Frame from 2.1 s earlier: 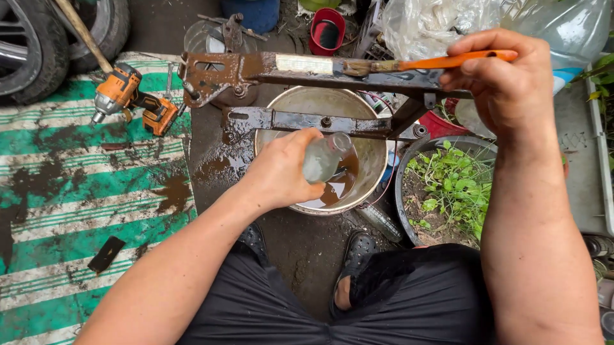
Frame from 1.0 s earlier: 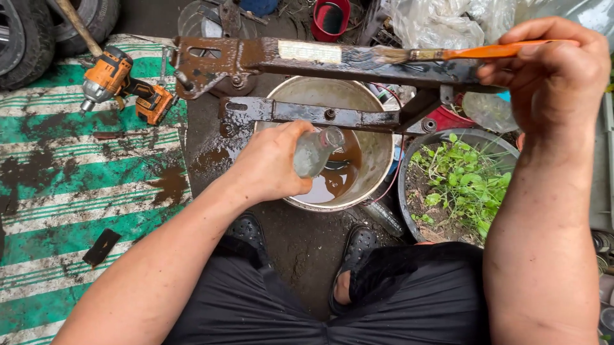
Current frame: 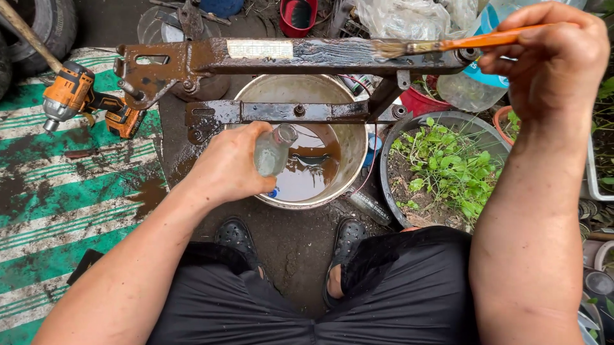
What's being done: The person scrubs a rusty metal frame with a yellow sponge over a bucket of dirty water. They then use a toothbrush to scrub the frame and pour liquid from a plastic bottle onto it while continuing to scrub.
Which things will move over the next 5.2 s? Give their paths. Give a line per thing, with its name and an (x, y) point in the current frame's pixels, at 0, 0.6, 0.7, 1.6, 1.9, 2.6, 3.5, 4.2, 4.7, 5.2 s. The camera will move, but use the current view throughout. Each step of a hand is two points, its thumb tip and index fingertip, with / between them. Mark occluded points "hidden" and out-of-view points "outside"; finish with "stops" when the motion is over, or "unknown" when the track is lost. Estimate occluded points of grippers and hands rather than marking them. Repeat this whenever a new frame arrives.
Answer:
orange-handled brush: (465, 43) (452, 36) (471, 47) (531, 48) (471, 45) (547, 42) (519, 48) (449, 45) (484, 36) (521, 30)
left hand: (267, 182)/(268, 132) (268, 183)/(267, 136) (266, 183)/(267, 137) (264, 182)/(267, 129) (264, 182)/(268, 130) (262, 182)/(268, 132) (260, 185)/(271, 138) (260, 189)/(271, 143) stops
right hand: (532, 38)/(511, 25) (525, 29)/(506, 15) (547, 38)/(525, 27) outside/(598, 37) (544, 39)/(532, 25) outside/(596, 36) (586, 47)/(569, 36) (502, 36)/(481, 32) (550, 25)/(537, 22) (596, 28)/(568, 19)

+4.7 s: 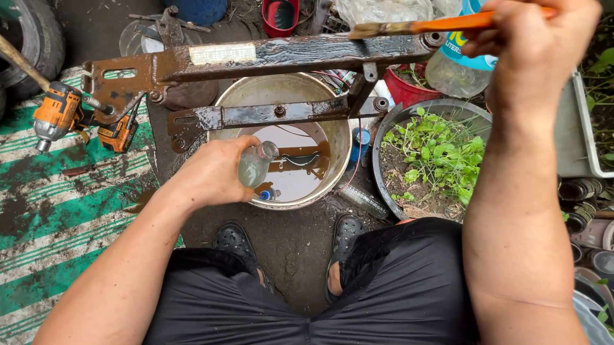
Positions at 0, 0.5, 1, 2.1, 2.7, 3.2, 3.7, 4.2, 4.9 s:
orange-handled brush: (449, 24) (486, 14) hidden (291, 120) (304, 128) (302, 128) (339, 121) (337, 123) (346, 130)
small clear plastic bottle: (254, 166) (252, 166) (220, 163) (203, 175) (211, 177) (211, 175) (215, 173) (216, 173) (224, 172)
left hand: (245, 196)/(255, 149) (241, 195)/(252, 148) (216, 193)/(219, 154) (200, 206)/(210, 162) (206, 207)/(216, 157) (207, 207)/(217, 160) (208, 204)/(220, 161) (211, 204)/(220, 160) (218, 204)/(232, 155)
right hand: (512, 7)/(499, 5) (560, 5)/outside unknown

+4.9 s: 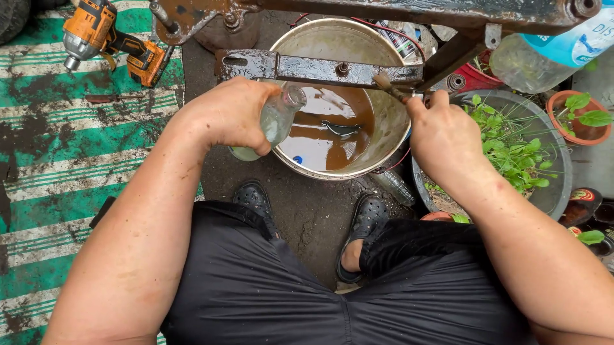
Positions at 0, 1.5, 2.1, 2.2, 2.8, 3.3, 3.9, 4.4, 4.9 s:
orange-handled brush: (407, 99) (390, 95) (340, 82) (333, 87) (441, 88) (442, 84) (427, 97) (419, 95) outside
small clear plastic bottle: (272, 121) (262, 123) (247, 123) (246, 123) (263, 126) (268, 124) (270, 124) (263, 124) (263, 125)
left hand: (263, 154)/(281, 103) (248, 155)/(267, 107) (237, 158)/(253, 109) (237, 158)/(253, 109) (246, 156)/(264, 118) (252, 154)/(268, 117) (255, 156)/(275, 112) (256, 152)/(270, 111) (254, 148)/(268, 115)
right hand: (426, 113)/(420, 110) (408, 113)/(401, 107) (361, 102)/(353, 94) (354, 104)/(346, 95) (462, 111)/(452, 88) (461, 103)/(446, 83) (432, 122)/(438, 110) (443, 110)/(432, 109) outside

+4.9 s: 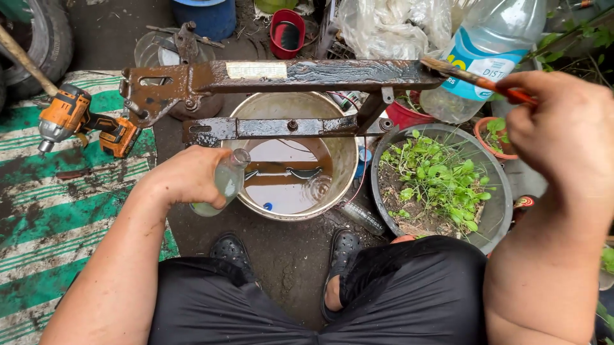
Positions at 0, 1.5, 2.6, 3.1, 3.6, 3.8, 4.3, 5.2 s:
orange-handled brush: (480, 81) (356, 75) (172, 84) (192, 84) (177, 81) (194, 69) (216, 82) (235, 134)
small clear plastic bottle: (224, 182) (231, 180) (240, 185) (241, 189) (245, 189) (247, 191) (272, 231) (277, 239)
left hand: (218, 204)/(229, 173) (222, 206)/(236, 173) (226, 213)/(238, 182) (227, 216)/(241, 185) (230, 217)/(245, 186) (232, 218)/(247, 185) (247, 255)/(270, 221) (241, 266)/(274, 235)
right hand: (532, 110)/(508, 81) (406, 89)/(379, 67) (210, 87)/(183, 81) (228, 86)/(203, 81) (222, 70)/(195, 67) (226, 61)/(205, 63) (281, 88)/(246, 75) (245, 133)/(238, 136)

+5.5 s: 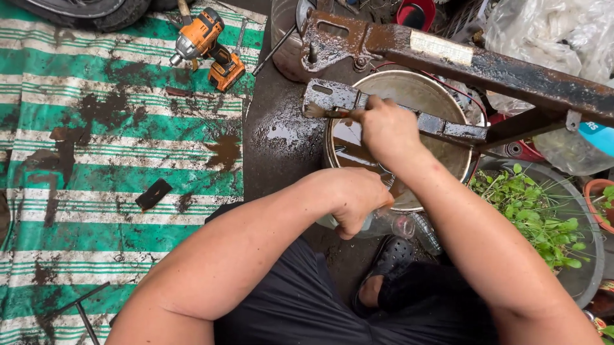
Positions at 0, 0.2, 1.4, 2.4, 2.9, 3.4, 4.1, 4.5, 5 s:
orange-handled brush: (349, 114) (335, 117) (371, 114) (397, 116) (421, 128) (424, 134) (421, 138) (429, 145) (466, 185)
small clear plastic bottle: (374, 224) (373, 225) (371, 217) (367, 209) (362, 204) (356, 205) (354, 204) (353, 203) (344, 196)
left hand: (332, 236)/(366, 219) (331, 234)/(364, 219) (335, 231)/(368, 213) (334, 226)/(358, 204) (333, 225)/(363, 198) (329, 223)/(359, 197) (328, 222)/(357, 198) (328, 220)/(360, 195) (325, 211)/(350, 188)
right hand: (365, 118)/(352, 118) (354, 119)/(343, 119) (388, 129)/(379, 127) (414, 132)/(401, 122) (445, 146)/(426, 136) (437, 148)/(422, 140) (438, 147)/(424, 145) (443, 153)/(434, 157) (500, 207)/(478, 186)

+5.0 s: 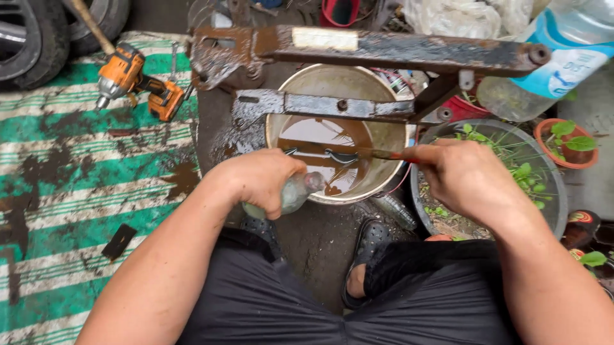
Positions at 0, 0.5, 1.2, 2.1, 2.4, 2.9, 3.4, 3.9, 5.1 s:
orange-handled brush: (395, 155) (399, 147) (402, 150) (414, 150) (435, 144) (406, 156) (411, 160) (419, 156) (551, 20)
small clear plastic bottle: (286, 195) (277, 183) (273, 178) (267, 174) stops
left hand: (268, 214)/(291, 184) (260, 208)/(287, 174) (258, 203)/(281, 171) (255, 195)/(266, 166) (255, 195)/(268, 166) (259, 197)/(271, 166) (257, 197)/(271, 166) (256, 194)/(270, 164) (253, 192)/(266, 165)
right hand: (430, 169)/(406, 153) (428, 165)/(404, 155) (434, 162)/(412, 157) (454, 161)/(437, 144) (460, 153)/(449, 135) (408, 168)/(401, 164) (410, 171)/(404, 170) (427, 164)/(413, 162) outside/(597, 2)

